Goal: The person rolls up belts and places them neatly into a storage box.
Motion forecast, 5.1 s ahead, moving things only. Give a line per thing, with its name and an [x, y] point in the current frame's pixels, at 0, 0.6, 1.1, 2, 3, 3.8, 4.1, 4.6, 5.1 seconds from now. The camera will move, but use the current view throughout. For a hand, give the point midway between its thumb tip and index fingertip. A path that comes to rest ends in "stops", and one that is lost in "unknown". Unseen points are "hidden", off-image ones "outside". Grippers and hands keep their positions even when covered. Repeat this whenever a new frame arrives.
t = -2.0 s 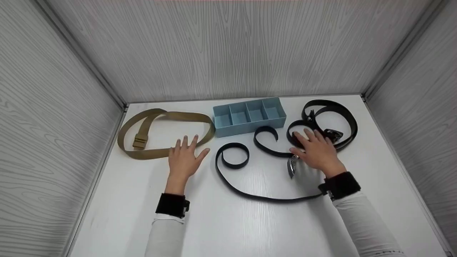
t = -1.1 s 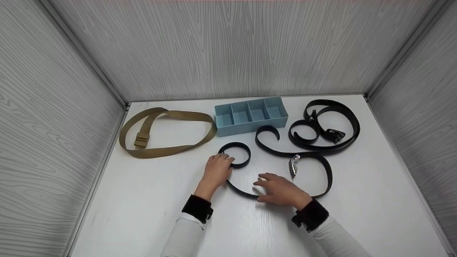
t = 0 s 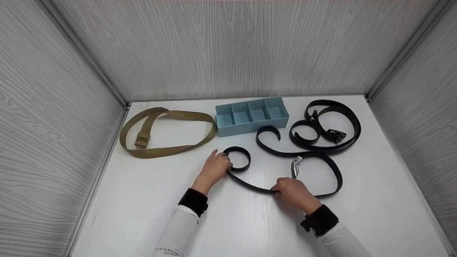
black belt with silver buckle: [266, 191] [274, 187] [273, 188] [263, 183] [270, 177] [288, 186] stops
right hand: [273, 190] [285, 186] [282, 185] [271, 182] [278, 178] [233, 168] [232, 169] stops

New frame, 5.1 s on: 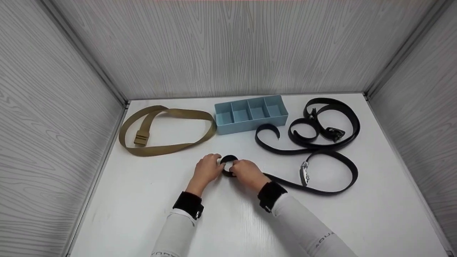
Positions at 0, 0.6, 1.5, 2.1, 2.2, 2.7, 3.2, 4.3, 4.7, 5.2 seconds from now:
black belt with silver buckle: [286, 183] [285, 186] [280, 180] [281, 185] [280, 184] [283, 188] [247, 184] [241, 183] [249, 178] [241, 182]
left hand: [220, 157] [220, 160] [219, 162] [223, 161] [222, 161] [216, 161] [221, 164] [222, 168] [218, 165] [230, 165]
right hand: [231, 170] [229, 171] [229, 172] [230, 175] [229, 175] [229, 174] [251, 177] [237, 173] [255, 171] [239, 172]

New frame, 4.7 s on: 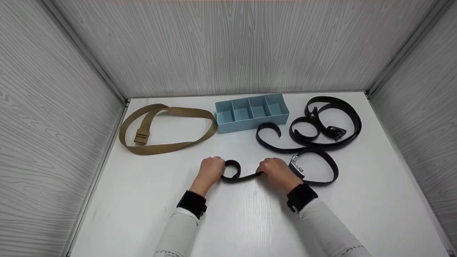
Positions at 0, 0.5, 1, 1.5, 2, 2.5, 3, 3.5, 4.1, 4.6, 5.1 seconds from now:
black belt with silver buckle: [250, 177] [241, 181] [238, 182] stops
left hand: [219, 164] [230, 164] [231, 163] [221, 163] [229, 161] [227, 165] [229, 162] [226, 162] [228, 162] [225, 164] [224, 164]
right hand: [256, 170] [240, 171] [239, 171] [240, 173] [240, 178] [239, 177] [239, 179] [238, 176] stops

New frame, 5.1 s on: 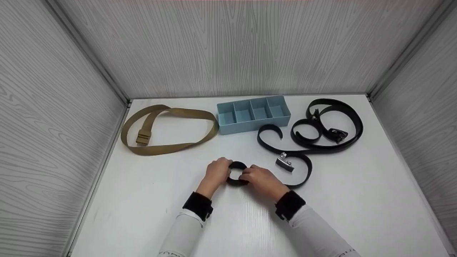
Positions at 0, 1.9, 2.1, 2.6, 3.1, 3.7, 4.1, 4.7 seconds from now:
black belt with silver buckle: [239, 183] [249, 200] [245, 203] [241, 194] [240, 191] [240, 191] [240, 188] [240, 186]
left hand: [226, 165] [218, 162] [218, 161] [218, 162] [228, 169] [237, 170] [233, 168] [228, 168]
right hand: [240, 177] [296, 161] [265, 179] [250, 193] [250, 182] [242, 181] stops

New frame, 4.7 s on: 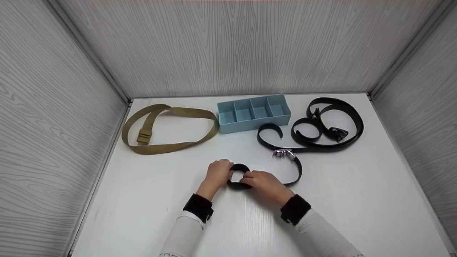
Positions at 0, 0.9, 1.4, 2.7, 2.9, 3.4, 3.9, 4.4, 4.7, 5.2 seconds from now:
black belt with silver buckle: [241, 185] [240, 177] [239, 177] [242, 175] [240, 178] stops

